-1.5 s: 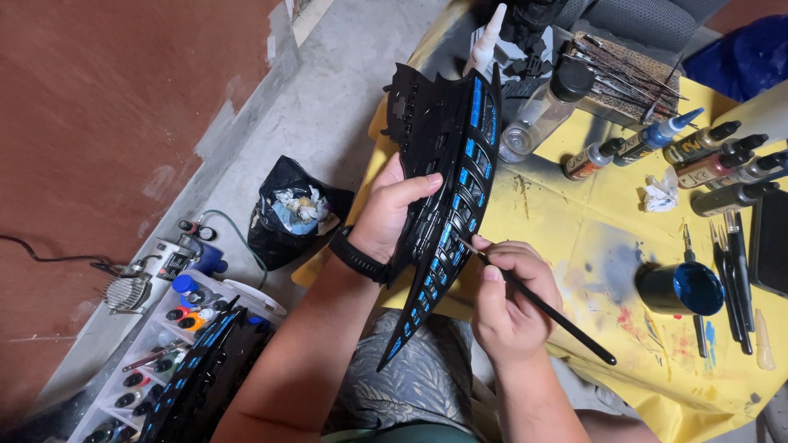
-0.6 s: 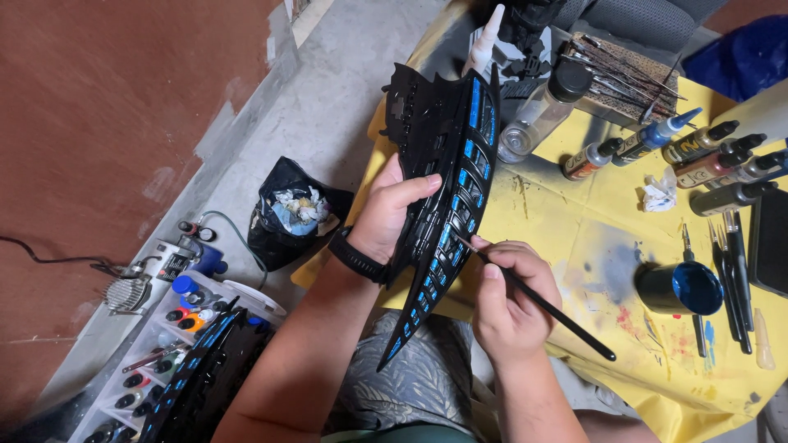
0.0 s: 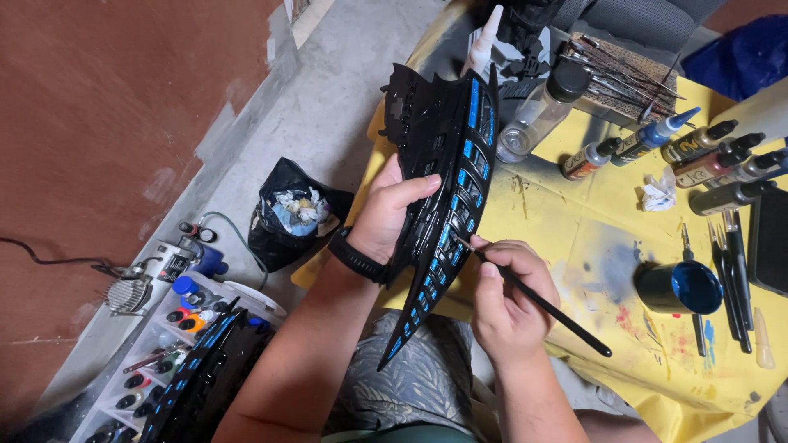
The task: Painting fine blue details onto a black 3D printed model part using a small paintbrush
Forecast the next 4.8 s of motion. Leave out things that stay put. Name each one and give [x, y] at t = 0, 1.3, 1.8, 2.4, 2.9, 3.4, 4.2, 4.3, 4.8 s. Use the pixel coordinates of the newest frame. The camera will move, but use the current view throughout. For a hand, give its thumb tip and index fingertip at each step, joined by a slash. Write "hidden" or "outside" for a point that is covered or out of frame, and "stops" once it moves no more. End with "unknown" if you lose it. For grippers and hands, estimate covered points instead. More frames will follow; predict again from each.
black model part with blue details: [445, 191] [446, 202] [440, 192] [454, 203] [453, 210] [457, 212] [465, 205] [461, 203] [444, 199]
small black-handled paintbrush: [534, 297] outside hidden hidden outside [742, 304] [750, 303] [757, 303] [754, 309]
left hand: [442, 179]/[431, 156] [442, 209]/[444, 139] [432, 199]/[441, 134] [450, 210]/[453, 143] [455, 216]/[462, 146] [459, 215]/[461, 136] [465, 211]/[468, 140] [460, 210]/[465, 142] [436, 205]/[440, 148]
right hand: [486, 260]/[489, 258] outside unknown

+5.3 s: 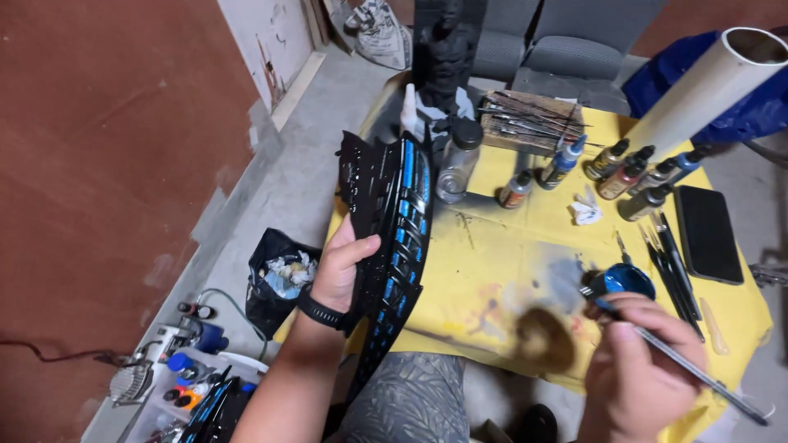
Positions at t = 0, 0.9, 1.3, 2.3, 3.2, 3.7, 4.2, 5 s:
small black-handled paintbrush: [671, 354] [479, 308] [470, 329] [444, 323] [433, 324] stops
right hand: [613, 319]/[627, 318] [451, 310]/[451, 300] [443, 309]/[441, 297] [410, 291]/[416, 281] [397, 288]/[404, 278] stops

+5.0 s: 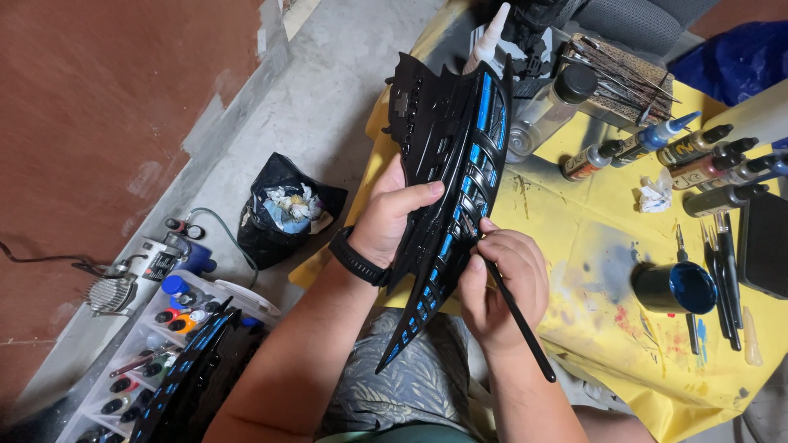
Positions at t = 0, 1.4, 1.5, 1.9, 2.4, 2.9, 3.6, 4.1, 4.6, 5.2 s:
small black-handled paintbrush: [511, 303] [519, 304] [517, 303] [520, 301] [525, 295] [532, 293] [578, 295] [547, 298] stops
right hand: [474, 253]/[482, 245] [482, 258]/[488, 246] [482, 257]/[487, 247] [478, 254]/[483, 244] [485, 250]/[490, 242] [489, 251]/[494, 245] [537, 260]/[540, 254] [503, 262]/[504, 253] stops

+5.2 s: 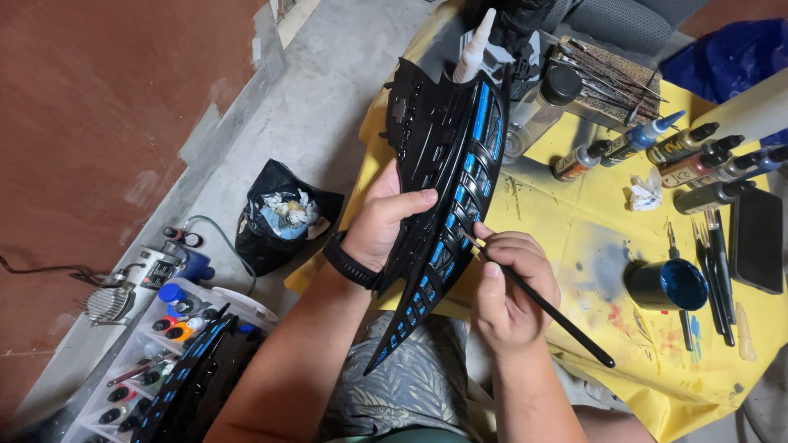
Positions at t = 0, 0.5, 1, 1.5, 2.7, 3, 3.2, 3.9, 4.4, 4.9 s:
small black-handled paintbrush: [538, 298] [527, 298] [533, 300] [542, 297] [541, 291] [542, 289] [543, 287] [552, 287] [545, 286] [611, 328]
right hand: [491, 262]/[493, 253] [486, 258]/[487, 251] [487, 258]/[488, 251] [496, 260]/[496, 254] [489, 255]/[490, 252] [492, 254]/[490, 250] [492, 254]/[490, 251] [500, 255]/[495, 252] [495, 252]/[494, 248] [565, 301]/[563, 292]

